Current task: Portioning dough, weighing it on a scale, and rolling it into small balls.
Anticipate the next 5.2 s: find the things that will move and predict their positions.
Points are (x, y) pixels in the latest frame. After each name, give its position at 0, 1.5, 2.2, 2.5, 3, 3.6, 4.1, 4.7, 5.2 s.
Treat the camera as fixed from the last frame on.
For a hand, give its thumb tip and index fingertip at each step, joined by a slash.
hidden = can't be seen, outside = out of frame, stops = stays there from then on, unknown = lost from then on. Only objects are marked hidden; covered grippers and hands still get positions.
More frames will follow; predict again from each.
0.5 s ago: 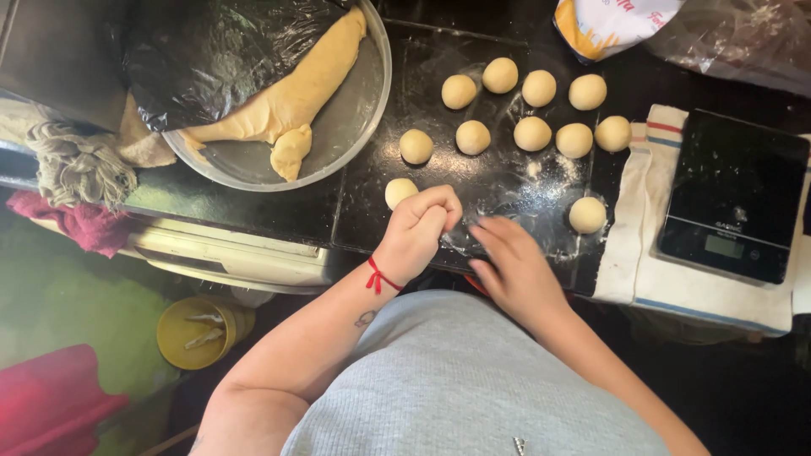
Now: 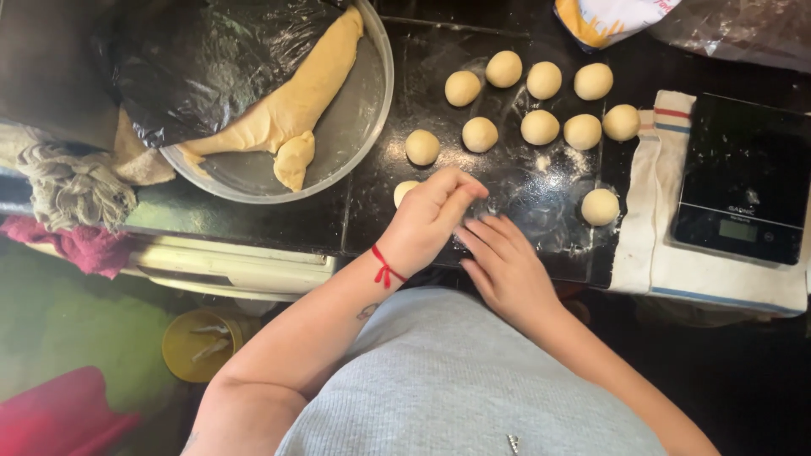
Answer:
small round dough ball: hidden hidden hidden hidden (505, 229) (497, 225) (502, 223) (500, 223) (752, 188)
left hand: (471, 185)/(483, 192) (410, 204)/(413, 188) (408, 203)/(412, 190) (408, 203)/(412, 191) (407, 201)/(411, 189) (406, 198)/(409, 187) (403, 196)/(405, 184) (402, 195)/(406, 186) (397, 190)/(401, 183)
right hand: (465, 256)/(462, 230) (451, 255)/(452, 226) (441, 214)/(453, 179) (473, 256)/(472, 228) (488, 248)/(520, 204) (496, 245)/(507, 208) (537, 230)/(537, 233) (492, 238)/(498, 207) (724, 194)/(755, 170)

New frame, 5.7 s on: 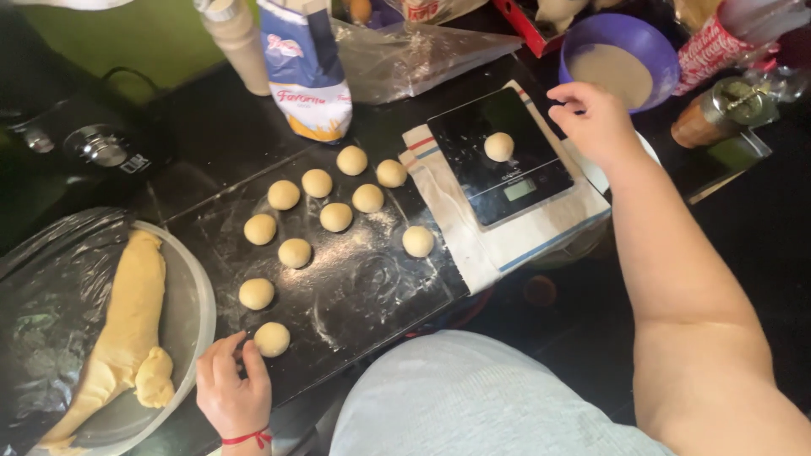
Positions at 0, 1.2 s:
small round dough ball: (499, 147) (359, 268)
right hand: (553, 112)/(547, 97) (364, 278)/(347, 260)

